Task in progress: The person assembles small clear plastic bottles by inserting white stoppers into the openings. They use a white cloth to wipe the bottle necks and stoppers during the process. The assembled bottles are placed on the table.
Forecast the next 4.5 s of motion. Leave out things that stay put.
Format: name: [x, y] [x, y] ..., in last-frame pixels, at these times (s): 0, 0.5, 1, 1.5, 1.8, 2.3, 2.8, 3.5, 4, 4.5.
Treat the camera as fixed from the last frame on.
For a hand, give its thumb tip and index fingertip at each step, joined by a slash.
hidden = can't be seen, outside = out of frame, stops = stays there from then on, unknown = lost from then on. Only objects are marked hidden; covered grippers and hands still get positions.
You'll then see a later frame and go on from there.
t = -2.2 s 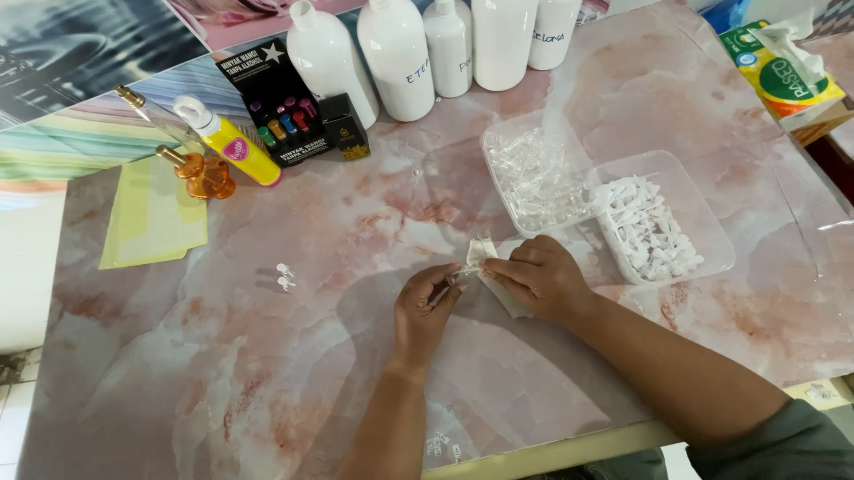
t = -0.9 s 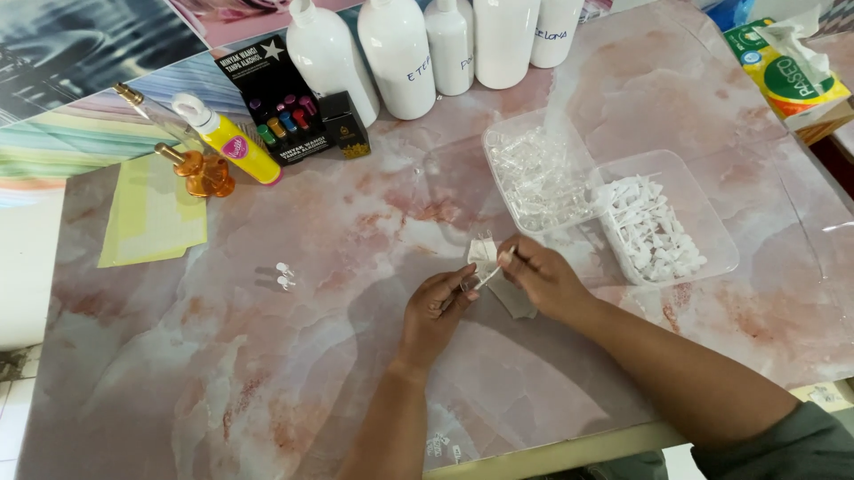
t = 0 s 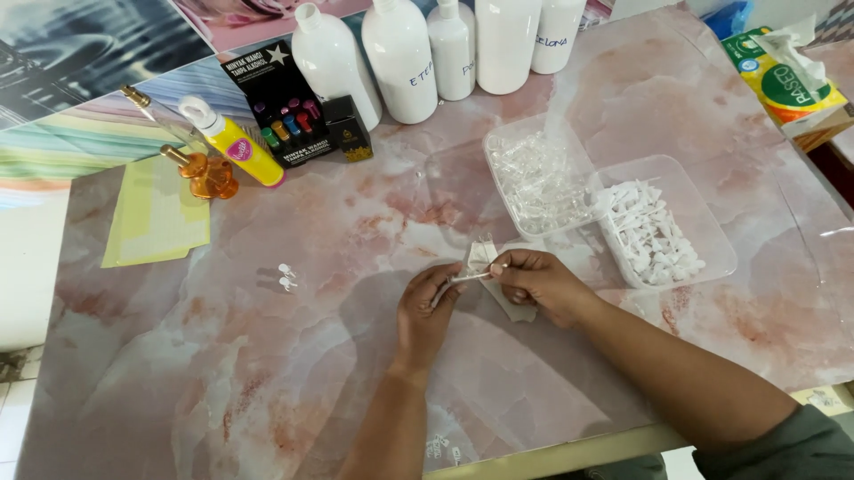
small clear vial: [444, 285] [456, 283] [452, 292] [458, 284] [463, 290] [466, 285] [465, 285] [467, 293] [462, 286] [460, 290]
white cotton swab: [474, 276] [477, 277] [480, 283] [486, 274] [492, 281] [483, 278] [489, 268] [483, 289] stops
left hand: [461, 283]/[458, 262] [466, 285]/[462, 268] [471, 291]/[467, 271] [471, 288]/[467, 272] [466, 291]/[468, 281] [473, 290]/[460, 279] [478, 294]/[464, 276] [477, 304]/[471, 288] [476, 297]/[464, 279] [473, 291]/[465, 275]
right hand: [492, 270]/[495, 280] [494, 277]/[485, 270] [495, 268]/[486, 273] [507, 274]/[502, 266] [511, 266]/[500, 272] [494, 278]/[488, 269] [506, 257]/[503, 259] [504, 295]/[494, 295] [495, 278]/[486, 270] [493, 271]/[488, 273]

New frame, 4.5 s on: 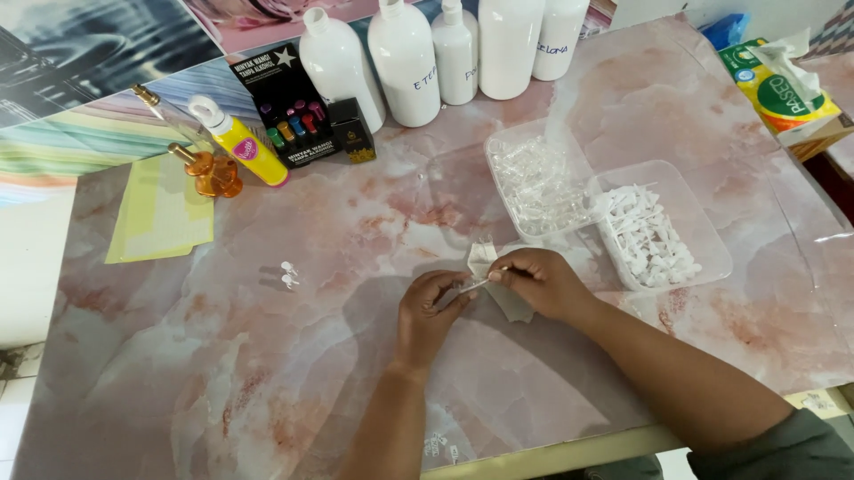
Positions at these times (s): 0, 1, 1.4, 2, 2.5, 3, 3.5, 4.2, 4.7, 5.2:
small clear vial: [460, 289] [462, 285] [474, 287] [471, 285] [460, 278] [458, 275] [423, 268] [439, 269] hidden hidden
white cotton swab: [480, 284] [491, 268] [485, 269] [487, 273] [487, 257] [476, 260] [447, 272] [440, 293] stops
white cloth: [500, 287] [500, 287] [500, 287] [500, 287] [500, 287] [500, 287] [500, 287] [471, 273] [461, 275] [454, 279]
left hand: [473, 291]/[466, 275] [473, 290]/[464, 273] [481, 297]/[471, 279] [480, 296]/[469, 274] [467, 284]/[456, 266] [465, 285]/[459, 263] [434, 273]/[425, 259] [448, 280]/[436, 259] [471, 284]/[453, 260] [471, 292]/[463, 267]
right hand: [494, 272]/[489, 274] [504, 259]/[497, 267] [494, 286]/[492, 285] [497, 277]/[490, 271] [507, 242]/[501, 249] [508, 264]/[502, 258] [478, 285]/[473, 281] [484, 284]/[484, 252] [495, 283]/[480, 273] [495, 287]/[471, 277]

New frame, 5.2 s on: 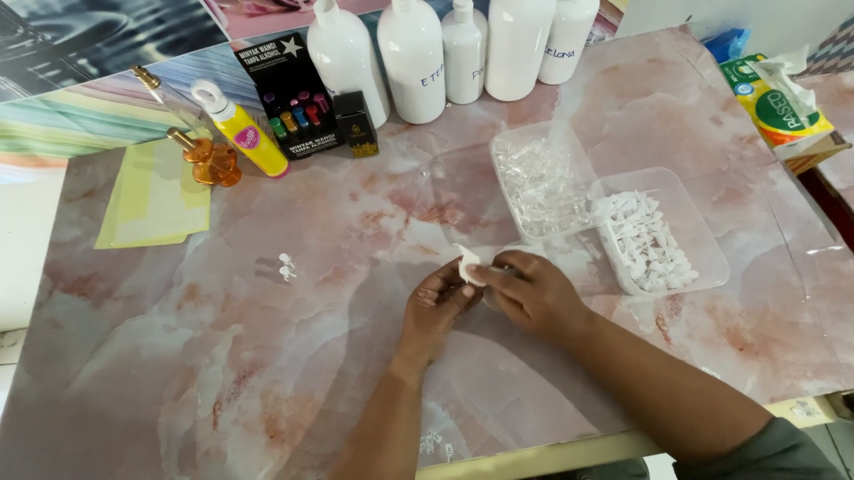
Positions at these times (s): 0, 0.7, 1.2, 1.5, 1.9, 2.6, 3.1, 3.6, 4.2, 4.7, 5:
small clear vial: hidden [457, 281] [461, 278] [464, 280] [460, 279] [463, 275] [447, 274] [462, 276] [479, 280] stops
white cloth: [471, 267] [478, 270] [485, 276] [486, 279] [483, 274] [485, 276] [476, 273] [495, 313] [514, 283] [510, 301] [503, 304]
left hand: [473, 287]/[465, 261] [468, 294]/[462, 273] [482, 289]/[470, 263] [488, 299]/[473, 275] [478, 296]/[466, 276] [473, 288]/[470, 265] [474, 293]/[456, 276] [480, 287]/[460, 269] [482, 290]/[475, 267] [495, 306]/[465, 255] [510, 317]/[482, 257]
right hand: [498, 282]/[475, 271] [499, 288]/[476, 280] [496, 286]/[476, 279] [497, 285]/[477, 276] [497, 286]/[473, 275] [499, 277]/[478, 268] [482, 296]/[472, 279] [485, 281]/[480, 275] [507, 259]/[502, 255] [500, 273]/[496, 267] [497, 286]/[487, 275]

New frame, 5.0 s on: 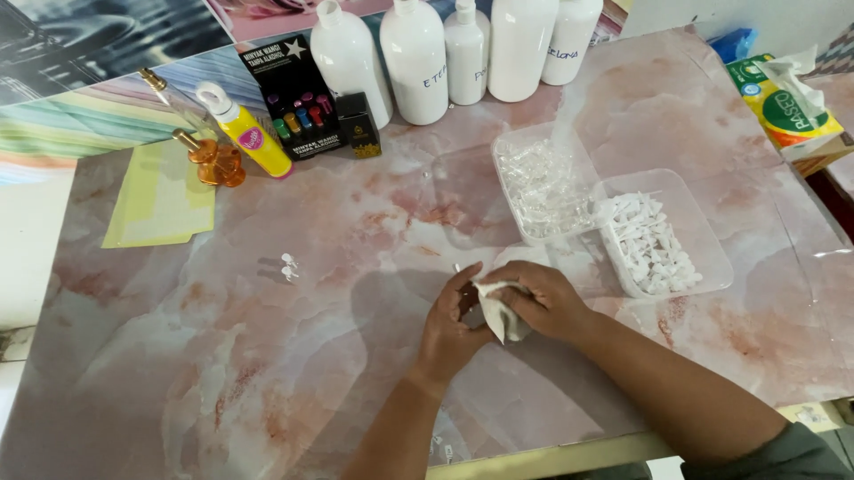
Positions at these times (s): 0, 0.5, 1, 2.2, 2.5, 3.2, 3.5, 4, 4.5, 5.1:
small clear vial: [481, 288] [481, 291] [481, 292] [479, 282] [432, 271] [437, 270] [440, 280] [449, 278] stops
white cloth: [502, 309] [521, 314] [517, 313] [517, 304] [513, 269] [563, 279] stops
left hand: [510, 322]/[482, 261] [487, 290]/[434, 252] [487, 296]/[438, 252] [479, 289]/[426, 245] [445, 279]/[387, 243] [448, 281]/[419, 244] [450, 293]/[441, 272] [461, 301]/[427, 248] [687, 218]/[631, 184] [713, 213]/[664, 206]
right hand: [497, 290]/[487, 279] [488, 280]/[491, 287] [490, 279]/[495, 283] [495, 270]/[503, 275] [499, 275]/[509, 272] [487, 291]/[488, 272] [482, 294]/[481, 281] [475, 302]/[473, 280] [660, 217]/[652, 198] [658, 238]/[653, 223]

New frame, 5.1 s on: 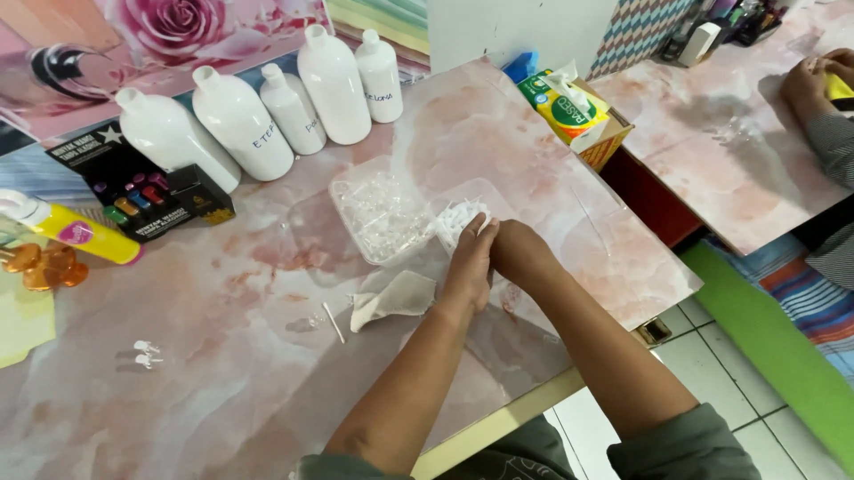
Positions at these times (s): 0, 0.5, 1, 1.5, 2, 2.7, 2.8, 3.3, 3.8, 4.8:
small clear vial: [314, 323] [314, 323] [314, 323] [323, 319] [327, 322] [325, 325] [324, 324] [331, 327] [314, 320] [324, 328]
white plastic stopper: hidden [491, 244] [317, 293] [315, 313] [318, 310] [330, 318] [329, 318] [326, 319] [312, 310] [331, 322]
left hand: [498, 214]/[478, 213] [494, 246]/[484, 223] [340, 332]/[284, 300] [330, 323]/[317, 297] [338, 326]/[326, 305] [332, 330]/[313, 316] [330, 328]/[313, 317] [344, 332]/[323, 321] [321, 323]/[310, 310] [337, 332]/[326, 315]
right hand: [495, 238]/[487, 226] [475, 235]/[476, 235] [316, 285]/[316, 278] [326, 312]/[316, 302] [328, 306]/[321, 300] [337, 316]/[334, 305] [336, 318]/[334, 308] [323, 310]/[348, 326] [327, 327]/[345, 312] [336, 322]/[341, 318]

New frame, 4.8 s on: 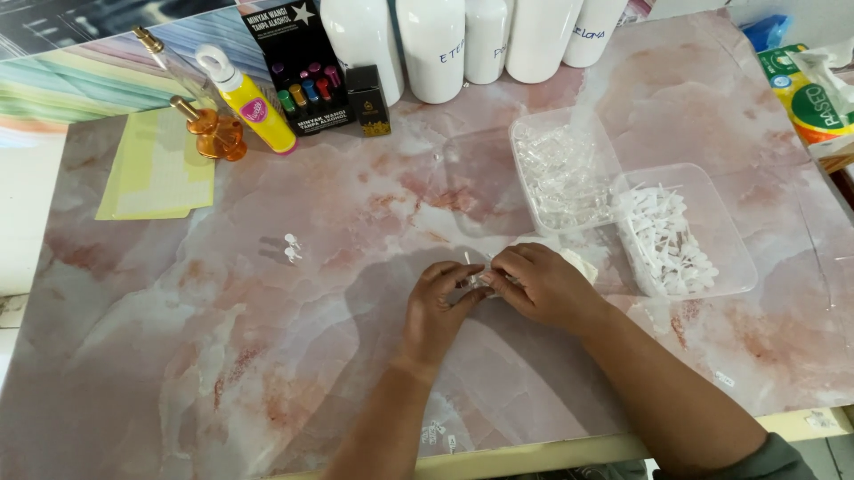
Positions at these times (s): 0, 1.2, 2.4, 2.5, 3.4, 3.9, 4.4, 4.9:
small clear vial: [475, 280] [449, 256] [471, 271] [473, 269] [281, 268] [288, 266] [289, 261] [284, 271]
white cloth: [574, 267] [512, 256] [550, 260] stops
white plastic stopper: [482, 276] [445, 243] [473, 261] [475, 258] [277, 249] [282, 244] [283, 241] [280, 250]
left hand: [484, 288]/[479, 267] [459, 265]/[453, 247] [479, 278]/[465, 259] [477, 276]/[467, 255] [289, 284]/[261, 252] [298, 281]/[267, 254] [298, 280]/[266, 253] [303, 281]/[274, 257]
right hand: [488, 278]/[492, 275] [517, 254]/[507, 239] [479, 277]/[478, 255] [479, 275]/[478, 254] [293, 277]/[285, 237] [304, 278]/[294, 237] [304, 278]/[293, 234] [338, 256]/[327, 237]

